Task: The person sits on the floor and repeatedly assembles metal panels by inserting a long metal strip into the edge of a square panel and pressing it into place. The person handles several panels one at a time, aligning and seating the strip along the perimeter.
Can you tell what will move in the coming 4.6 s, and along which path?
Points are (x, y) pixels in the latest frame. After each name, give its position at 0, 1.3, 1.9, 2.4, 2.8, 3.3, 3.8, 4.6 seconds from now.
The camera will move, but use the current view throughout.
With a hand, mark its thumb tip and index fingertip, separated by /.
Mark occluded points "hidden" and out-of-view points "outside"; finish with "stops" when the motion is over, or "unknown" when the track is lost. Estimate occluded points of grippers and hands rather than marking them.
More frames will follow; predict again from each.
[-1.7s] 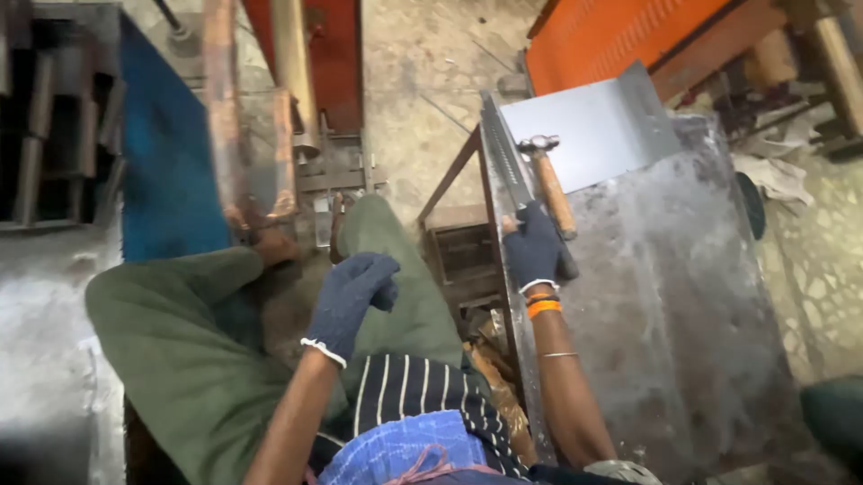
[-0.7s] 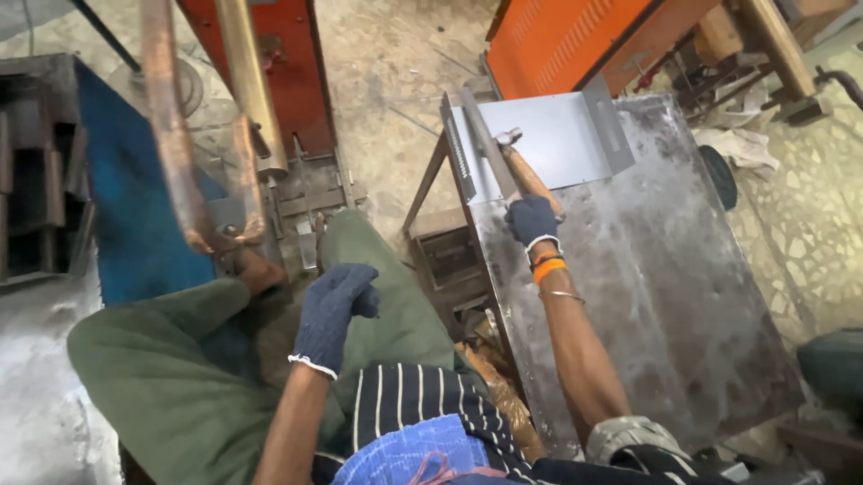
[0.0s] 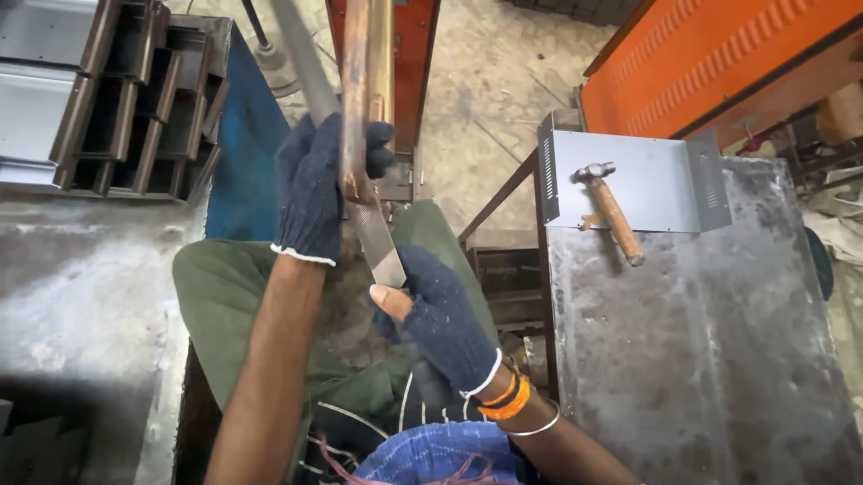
flat metal file with black handle: (359, 205) (467, 184) (576, 213) (584, 231) stops
metal panel with embossed rings: hidden hidden hidden outside outside outside outside (366, 106)
left hand: (332, 118)/(358, 112) (298, 148)/(316, 161) (364, 215)/(385, 220) (242, 241)/(255, 236) (43, 450)/outside outside outside (399, 258)/(402, 214)
right hand: (379, 293)/(381, 289) (473, 262)/(460, 263) (564, 253)/(583, 240) (265, 310)/(252, 294) (135, 420)/(119, 411) (72, 474)/(19, 463) outside (505, 196)/(449, 180)

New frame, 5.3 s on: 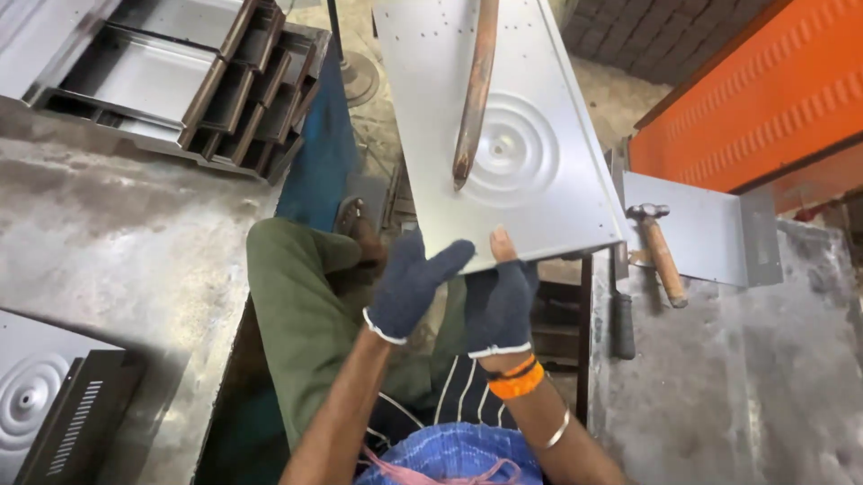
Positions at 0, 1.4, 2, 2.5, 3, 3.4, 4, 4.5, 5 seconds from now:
metal panel with embossed rings: (496, 132) (478, 91) (484, 98) (482, 89) (489, 93) (485, 93) (478, 97) (474, 106) (472, 102)
long narrow flanged metal strip: (40, 43) (40, 43) (32, 31) (66, 53) (181, 99) (291, 142) (349, 157) (370, 130) (369, 113)
left hand: (464, 250)/(473, 236) (389, 212)/(409, 222) (93, 119)/(48, 86) (127, 116)/(96, 106) unknown
right hand: (496, 235)/(497, 204) (476, 221)/(480, 208) (494, 217)/(484, 207) (477, 214)/(491, 195) (477, 208)/(481, 190) (474, 205)/(489, 178) (477, 217)/(490, 192) (482, 226)/(485, 217) (479, 222)/(483, 206)

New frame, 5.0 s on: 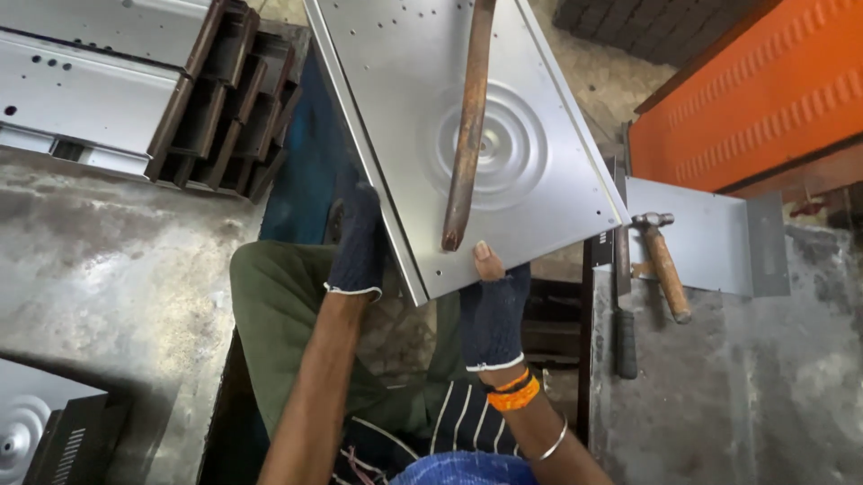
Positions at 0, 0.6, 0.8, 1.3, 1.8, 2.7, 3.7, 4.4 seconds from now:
metal panel with embossed rings: (475, 132) (476, 126) (476, 112) (478, 111) (439, 135) (495, 179) (574, 174) (592, 155)
long narrow flanged metal strip: (361, 155) (375, 156) (372, 146) (370, 152) (336, 200) (451, 294) (557, 285) (572, 274)
left hand: (377, 183)/(393, 167) (408, 187)/(404, 155) (396, 170)/(396, 148) (391, 157)/(361, 102) (413, 237)/(382, 191) (301, 203)/(299, 187) (412, 213)/(397, 173) (488, 271)/(418, 175)
right hand: (483, 252)/(487, 232) (512, 221)/(519, 197) (512, 205)/(511, 186) (512, 212)/(514, 199) (520, 233)/(519, 199) (610, 255)/(601, 220) (700, 230)/(683, 213) (725, 201)/(715, 164)

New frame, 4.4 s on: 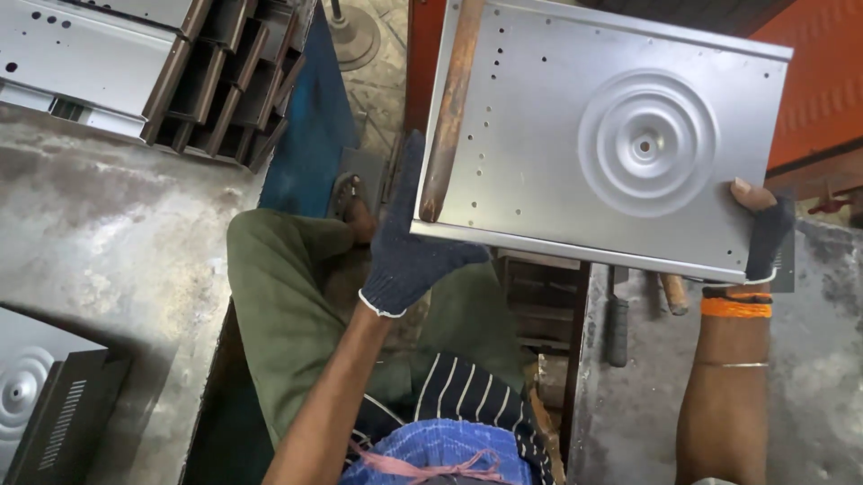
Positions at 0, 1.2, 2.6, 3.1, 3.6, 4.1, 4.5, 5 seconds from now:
metal panel with embossed rings: (607, 135) (499, 129) (405, 106) (531, 149) (491, 195) (517, 214) (516, 222) (525, 224)
long narrow flanged metal strip: (577, 253) (483, 243) (378, 216) (496, 253) (402, 190) (423, 217) (428, 226) (436, 222)
left hand: (491, 250)/(425, 147) (397, 241)/(332, 144) (176, 175)/(217, 117) (369, 196)/(366, 188) (422, 146)/(405, 133) (419, 134)/(428, 152) (424, 144)/(429, 159) (430, 135)/(437, 156)
right hand: (742, 189)/(735, 151) (646, 167)/(620, 163) (542, 157)/(546, 118) (621, 210)/(607, 193) (536, 143)/(553, 116) (496, 149)/(526, 183) (502, 155)/(529, 188) (508, 154)/(535, 184)

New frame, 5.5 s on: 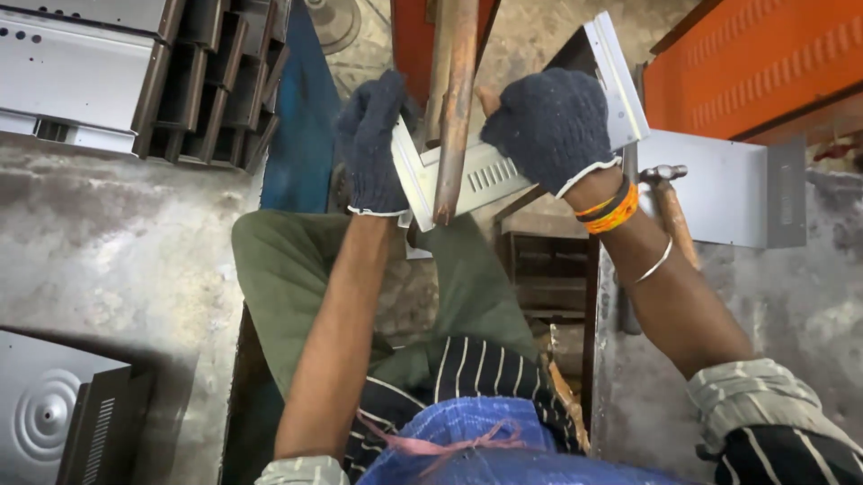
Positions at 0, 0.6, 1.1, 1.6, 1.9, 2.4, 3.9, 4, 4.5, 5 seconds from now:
metal panel with embossed rings: (506, 164) (506, 194) (429, 225) (347, 257) (319, 190) (326, 157) (352, 126) (350, 125) (346, 139) (423, 286)
long narrow flanged metal strip: (411, 175) (408, 205) (428, 283) (465, 277) (446, 213) (444, 193) (470, 164) (467, 168) (460, 199) (564, 289)
left hand: (391, 81)/(403, 107) (377, 123)/(399, 139) (256, 276)/(290, 270) (417, 205)/(389, 220) (402, 138)/(369, 158) (403, 102)/(369, 129) (434, 77)/(406, 94) (437, 83)/(408, 99) (440, 100)/(414, 116) (478, 224)/(454, 265)
right hand: (478, 103)/(510, 124) (477, 137)/(514, 151) (570, 235)/(573, 198) (539, 193)/(512, 166) (470, 125)/(463, 157) (474, 113)/(468, 134) (502, 98)/(488, 127) (506, 110)/(488, 135) (521, 130)/(489, 156) (566, 168)/(541, 212)

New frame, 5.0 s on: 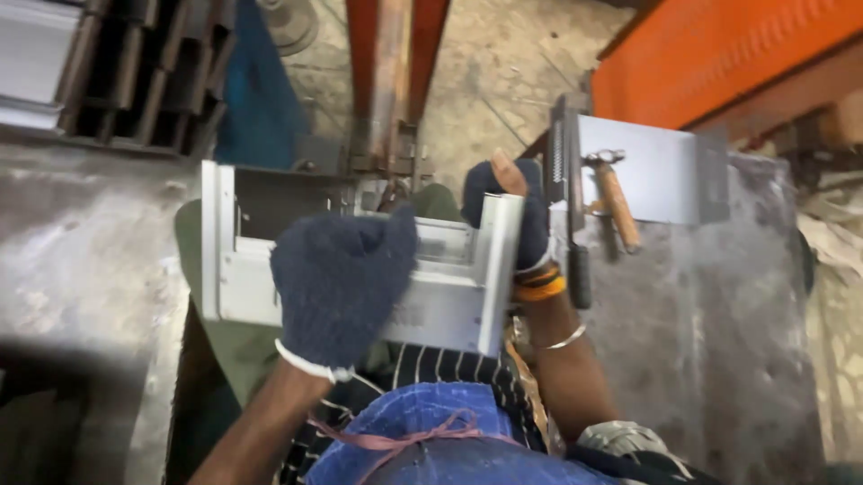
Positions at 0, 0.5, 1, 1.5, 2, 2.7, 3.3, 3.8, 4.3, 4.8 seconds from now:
metal panel with embossed rings: (357, 276) (756, 320) outside (646, 301) stops
long narrow flanged metal strip: (499, 272) (754, 374) (717, 330) (682, 292) stops
metal panel with embossed rings: outside outside outside outside outside outside outside (74, 324) (108, 235) (147, 219)
left hand: (415, 213)/(396, 256) (731, 387)/(746, 352) (638, 291)/(631, 283) (549, 255)/(548, 247) (206, 291)/(208, 284) (24, 417)/outside (148, 421)/(51, 390) (39, 431)/outside (73, 376)/(19, 345) (156, 372)/(157, 343)
right hand: (510, 157)/(489, 202) outside/(816, 351) (711, 265)/(723, 282) (597, 216)/(603, 209) (279, 314)/(269, 298) (187, 389)/(183, 375) (203, 345)/(189, 328) (222, 293)/(209, 269) (262, 232)/(226, 240) (296, 211)/(268, 220)

